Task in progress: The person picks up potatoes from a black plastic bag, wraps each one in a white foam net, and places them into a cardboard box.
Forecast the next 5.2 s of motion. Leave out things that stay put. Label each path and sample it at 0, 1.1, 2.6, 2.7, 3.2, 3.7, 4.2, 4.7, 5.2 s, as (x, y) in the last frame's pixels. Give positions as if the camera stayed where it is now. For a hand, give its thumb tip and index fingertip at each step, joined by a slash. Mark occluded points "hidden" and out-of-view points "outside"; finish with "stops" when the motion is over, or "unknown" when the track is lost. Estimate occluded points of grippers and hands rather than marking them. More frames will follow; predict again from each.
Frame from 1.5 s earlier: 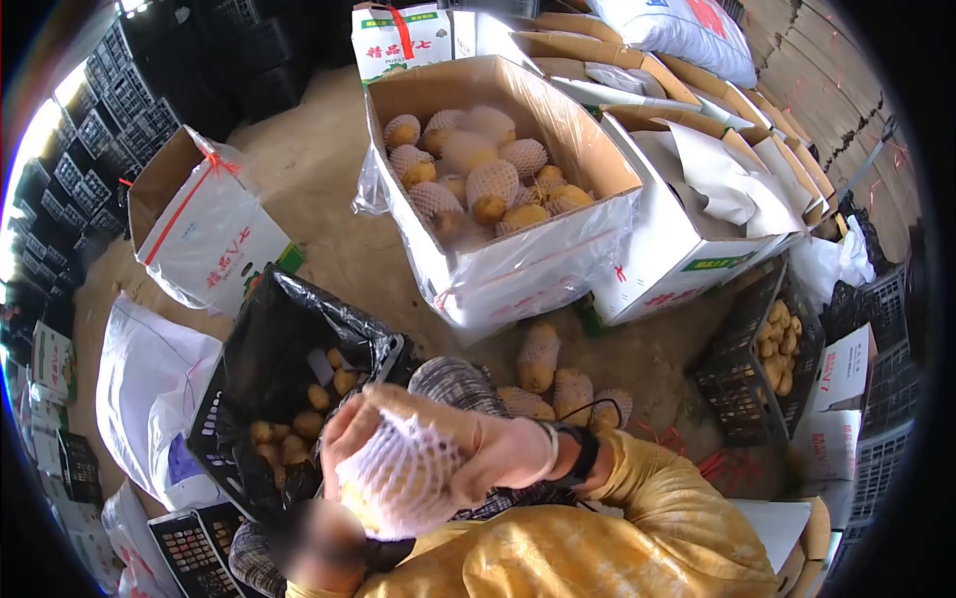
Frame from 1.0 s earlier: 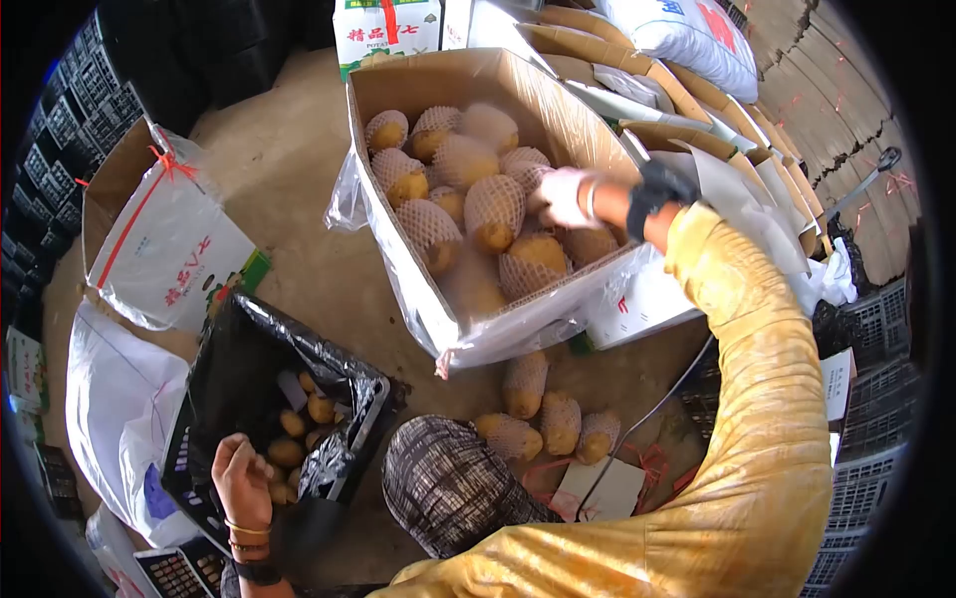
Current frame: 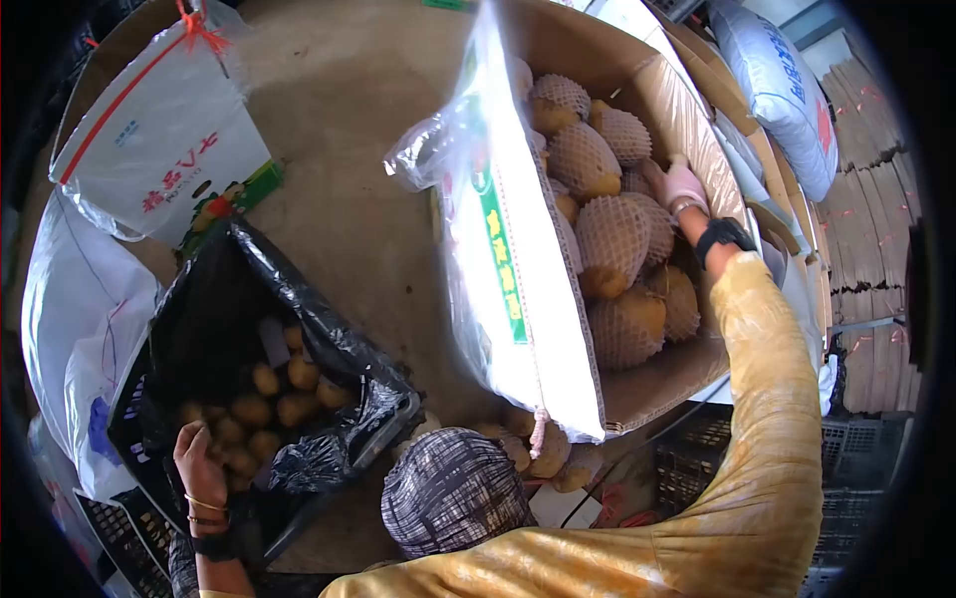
long yellow potato: hidden hidden (201, 388) (202, 397) (394, 520) (338, 514) outside outside outside
white foam net: hidden hidden (226, 465) (227, 464) (229, 461) (233, 456) outside outside outside
left hand: (208, 427)/(207, 424) (262, 417)/(255, 397) (159, 402)/(184, 376) (122, 420)/(164, 379) (252, 377)/(247, 370) (237, 486)/(230, 440) outside/(218, 589) outside outside
right hand: (645, 162)/(672, 162) (365, 479)/(343, 462) (321, 438)/(306, 403) (289, 486)/(260, 398) outside/(348, 485) outside/(350, 487) outside outside outside

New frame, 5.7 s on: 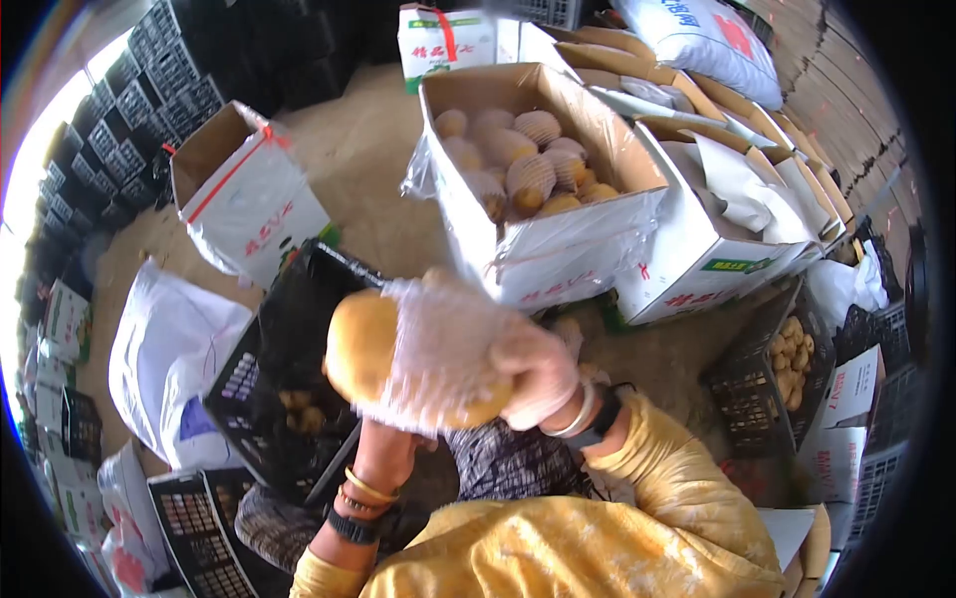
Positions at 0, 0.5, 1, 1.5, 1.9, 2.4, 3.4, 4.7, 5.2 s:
long yellow potato: (418, 359) (477, 91) (459, 121) (493, 116) (502, 112) stops
white foam net: (439, 356) (474, 88) (458, 118) (490, 114) (496, 109) stops
potato in white foam net: (538, 127) hidden hidden hidden hidden (537, 129) hidden (523, 49) hidden
left hand: (406, 402)/(417, 383) (291, 387)/(292, 383) (294, 393)/(293, 389) (310, 392)/(312, 387) (317, 392)/(321, 388) (327, 392)/(330, 390) (331, 404)/(334, 399) stops
right hand: (501, 341)/(435, 283) (475, 107)/(474, 81) (460, 119)/(470, 97) (489, 112)/(492, 92) (541, 143)/(531, 117) (524, 128)/(534, 114) (485, 103)/(500, 92) (521, 50)/(529, 38) (550, 105)/(555, 107)

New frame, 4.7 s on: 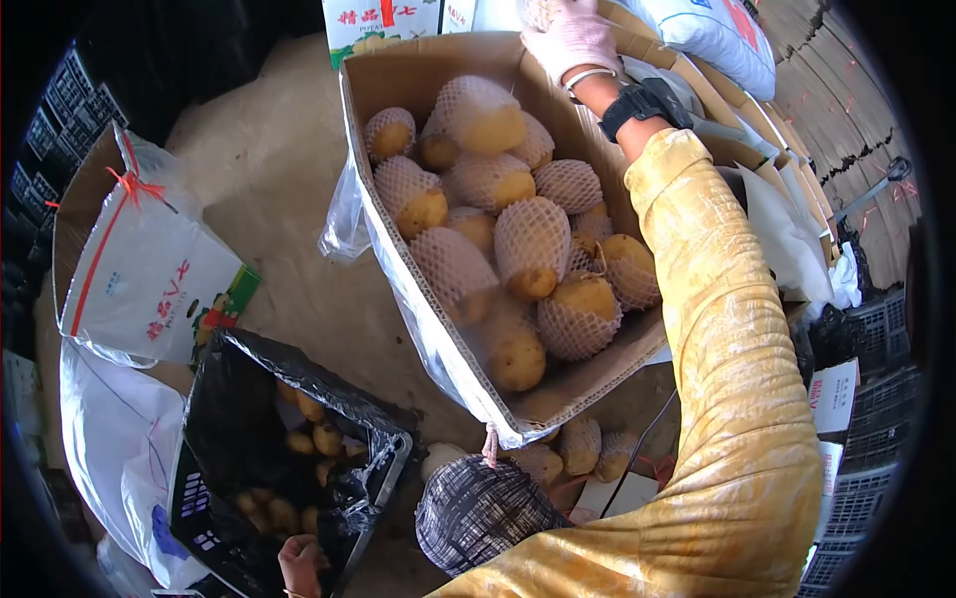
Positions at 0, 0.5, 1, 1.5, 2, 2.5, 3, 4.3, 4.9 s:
yellow potato with dark specks: hidden hidden hidden hidden (273, 488) (278, 443) (263, 553) outside (705, 137)
white foam net: hidden hidden hidden (280, 488) (267, 497) (252, 508) (232, 521) outside (695, 125)
left hand: (315, 546)/(316, 537) (307, 541)/(308, 538) (276, 505)/(277, 496) (286, 502)/(278, 490) (263, 498)/(254, 467) (334, 416)/(332, 416) (234, 544)/(227, 521) outside outside/(349, 597)
right hand: (535, 16)/outside (533, 92)/(538, 93) (566, 83)/(552, 17) (435, 510)/(416, 482) (279, 520)/(252, 439) (289, 459)/(280, 412) outside/(252, 492) outside/(527, 548) (688, 216)/(726, 132)

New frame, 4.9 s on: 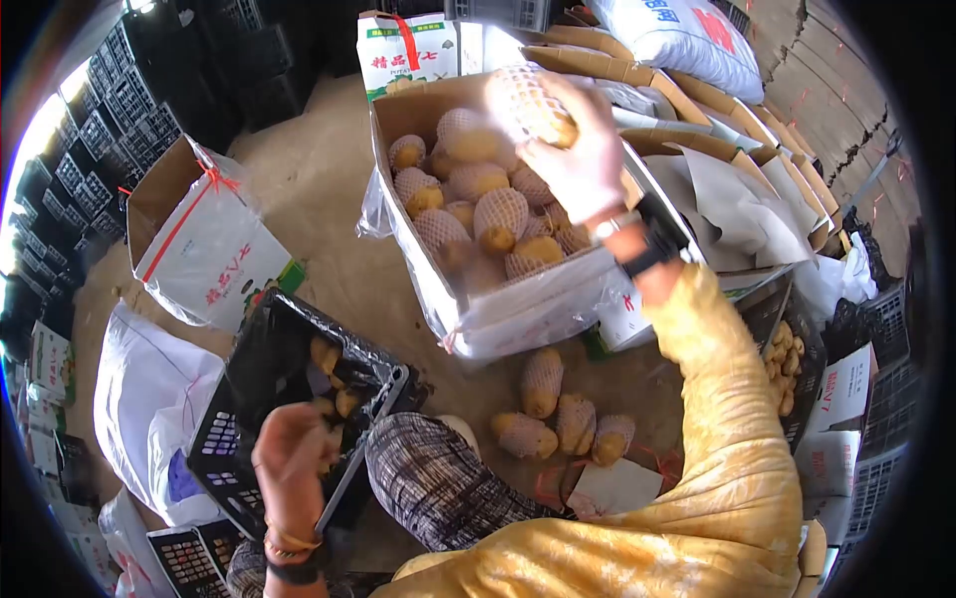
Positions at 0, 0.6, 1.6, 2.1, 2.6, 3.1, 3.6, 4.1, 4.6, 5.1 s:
yellow potato with dark specks: (533, 106) (523, 174) stops
white foam net: (523, 102) hidden hidden hidden hidden hidden hidden hidden (518, 170) (518, 170)
large plump yellow potato: hidden hidden hidden hidden hidden hidden (279, 390) (345, 322) (333, 330) (275, 533)
white foam net: hidden hidden hidden hidden hidden hidden hidden hidden (296, 382) (236, 531)
black plastic bag: (314, 374) (314, 374) (318, 415) (314, 427) (288, 410) (305, 392) stops
left hand: (319, 433)/(319, 417) (276, 443)/(280, 437) (293, 516)/(291, 507) (226, 554)/(225, 547) (306, 454)/(309, 447) (300, 427)/(295, 416) (251, 406)/(253, 368) (372, 395)/(374, 393) (293, 391)/(298, 386) (219, 565)/(223, 515)
right hand: (531, 150)/(537, 98) (390, 287)/(374, 271) (350, 424)/(355, 419) (433, 426)/(433, 424) (338, 412)/(333, 412) (341, 399)/(336, 398) (301, 372)/(294, 373) (379, 306)/(325, 335) (361, 354)/(361, 315) (313, 585)/(290, 469)

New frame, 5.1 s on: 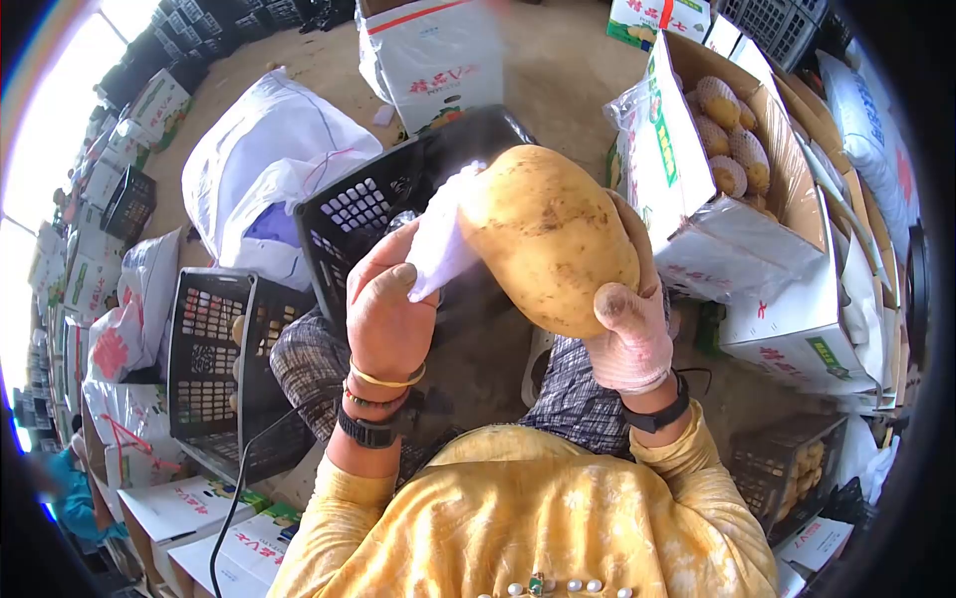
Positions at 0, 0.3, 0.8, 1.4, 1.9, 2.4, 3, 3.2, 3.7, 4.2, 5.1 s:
large plump yellow potato: (550, 239) (522, 301) (514, 319) (501, 284) (510, 342) (536, 331) (782, 337) (792, 330) (816, 229) (702, 106) (696, 120)
white foam net: (445, 232) (410, 267) (439, 277) (477, 296) (466, 324) (546, 331) (777, 331) (782, 338) (814, 223) (700, 101) (694, 116)
left hand: (380, 260)/(427, 213) (389, 280)/(410, 248) (425, 301)/(415, 254) (486, 339)/(485, 314) (408, 283)/(432, 279) (496, 319)/(522, 305) (473, 544)/(492, 525) (477, 507)/(487, 501) (475, 311)/(488, 312) (463, 260)/(473, 261) (453, 269)/(460, 264)
right hand: (607, 301)/(602, 192) (611, 334)/(559, 270) (557, 378)/(524, 282) (488, 362)/(546, 246) (541, 351)/(541, 266) (620, 333)/(567, 299) (822, 380)/(800, 309) (821, 395)/(802, 340) (850, 249)/(836, 222) (714, 101)/(723, 108) (699, 106)/(699, 91)

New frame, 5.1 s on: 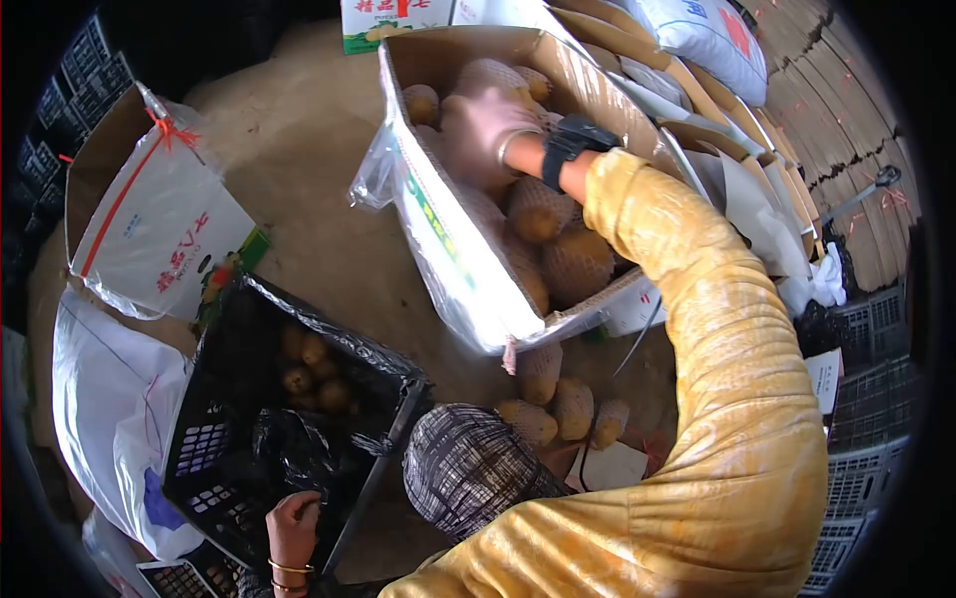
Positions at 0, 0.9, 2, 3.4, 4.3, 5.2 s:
potato in white foam net: (539, 372) (539, 372) (539, 372) (617, 393) (712, 182) (708, 187)
potato in white foam net: (539, 209) (541, 212) (516, 270) (537, 272) stops
left hand: (315, 511)/(317, 499) (326, 513)/(329, 502) (327, 508)/(330, 500) (306, 575)/(305, 563) (582, 159)/(595, 122) (559, 214)/(592, 186)
right hand: (469, 130)/(461, 103) (524, 192)/(541, 179) (521, 312)/(502, 250) (648, 379)/(620, 374) (752, 182)/(721, 140) (747, 175)/(712, 145)

